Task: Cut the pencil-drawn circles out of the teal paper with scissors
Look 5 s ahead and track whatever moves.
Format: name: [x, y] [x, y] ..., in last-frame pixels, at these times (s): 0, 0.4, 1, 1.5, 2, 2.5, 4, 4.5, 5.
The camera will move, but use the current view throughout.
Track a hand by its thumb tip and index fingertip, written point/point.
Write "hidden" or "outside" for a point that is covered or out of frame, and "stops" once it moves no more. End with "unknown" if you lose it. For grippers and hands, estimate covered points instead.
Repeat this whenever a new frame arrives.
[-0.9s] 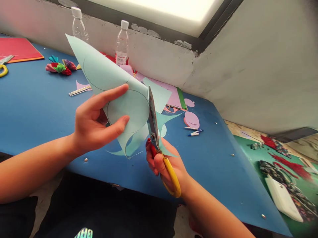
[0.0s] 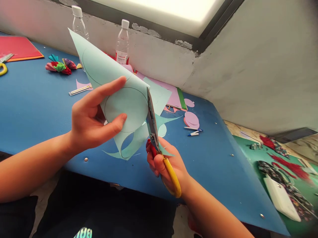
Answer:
left hand: [125, 123]/[122, 81] [124, 122]/[121, 79] [121, 117]/[121, 79] [119, 123]/[116, 79] [123, 118]/[130, 83] [125, 119]/[126, 79] [124, 115]/[128, 82] [124, 121]/[131, 87] [121, 122]/[136, 89]

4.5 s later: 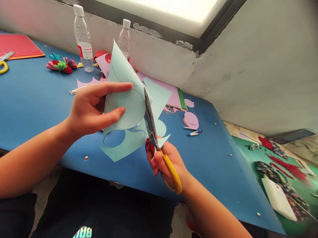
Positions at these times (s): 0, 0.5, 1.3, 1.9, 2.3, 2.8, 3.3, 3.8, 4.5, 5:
left hand: [125, 120]/[132, 86] [121, 121]/[137, 88] [121, 119]/[134, 86] [121, 113]/[134, 86] [121, 112]/[130, 85] [120, 113]/[135, 91] [120, 115]/[136, 91] [119, 113]/[135, 93] [119, 111]/[132, 89] [121, 114]/[133, 90]

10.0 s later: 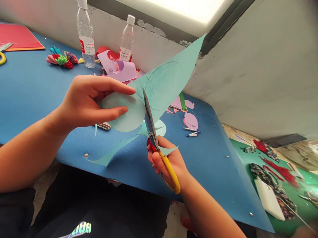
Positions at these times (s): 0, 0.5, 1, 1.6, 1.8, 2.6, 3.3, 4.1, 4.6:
scissors with yellow and red handles: [154, 139] [154, 139] [154, 139] [154, 139] [154, 139] [154, 139] [154, 139] [162, 135] [159, 136]
teal paper with pencil-drawn circles: [140, 104] [140, 104] [140, 103] [140, 105] [140, 106] [140, 107] [139, 107] [150, 100] [148, 102]
left hand: [123, 113]/[137, 93] [126, 112]/[135, 89] [128, 113]/[134, 91] [122, 107]/[134, 92] [121, 110]/[135, 95] [120, 111]/[133, 95] [121, 109]/[132, 94] [118, 74]/[123, 91] [144, 145]/[126, 123]
right hand: [149, 152]/[152, 155] [149, 152]/[152, 155] [148, 152]/[152, 156] [150, 154]/[151, 153] [150, 153]/[149, 153] [150, 154]/[150, 156] [150, 153]/[149, 157] [155, 147]/[151, 147] [152, 146]/[149, 150]

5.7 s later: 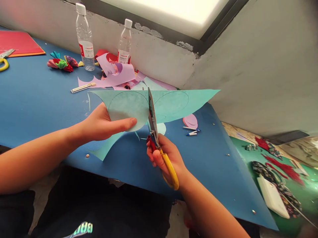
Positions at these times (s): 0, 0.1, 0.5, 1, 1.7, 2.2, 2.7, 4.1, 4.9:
left hand: [140, 126]/[133, 120] [140, 127]/[134, 120] [143, 127]/[133, 120] [145, 131]/[130, 123] [146, 127]/[127, 122] [145, 124]/[124, 122] [143, 126]/[124, 122] [145, 121]/[123, 124] [143, 121]/[121, 124]

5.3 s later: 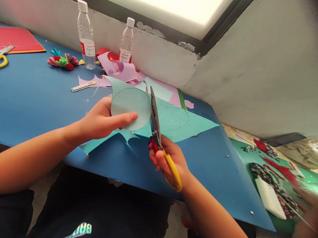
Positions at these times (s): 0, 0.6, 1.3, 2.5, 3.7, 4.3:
left hand: [144, 120]/[122, 124] [145, 118]/[126, 122] [145, 115]/[124, 121] [148, 111]/[118, 124] [143, 109]/[123, 119] [144, 111]/[121, 121]

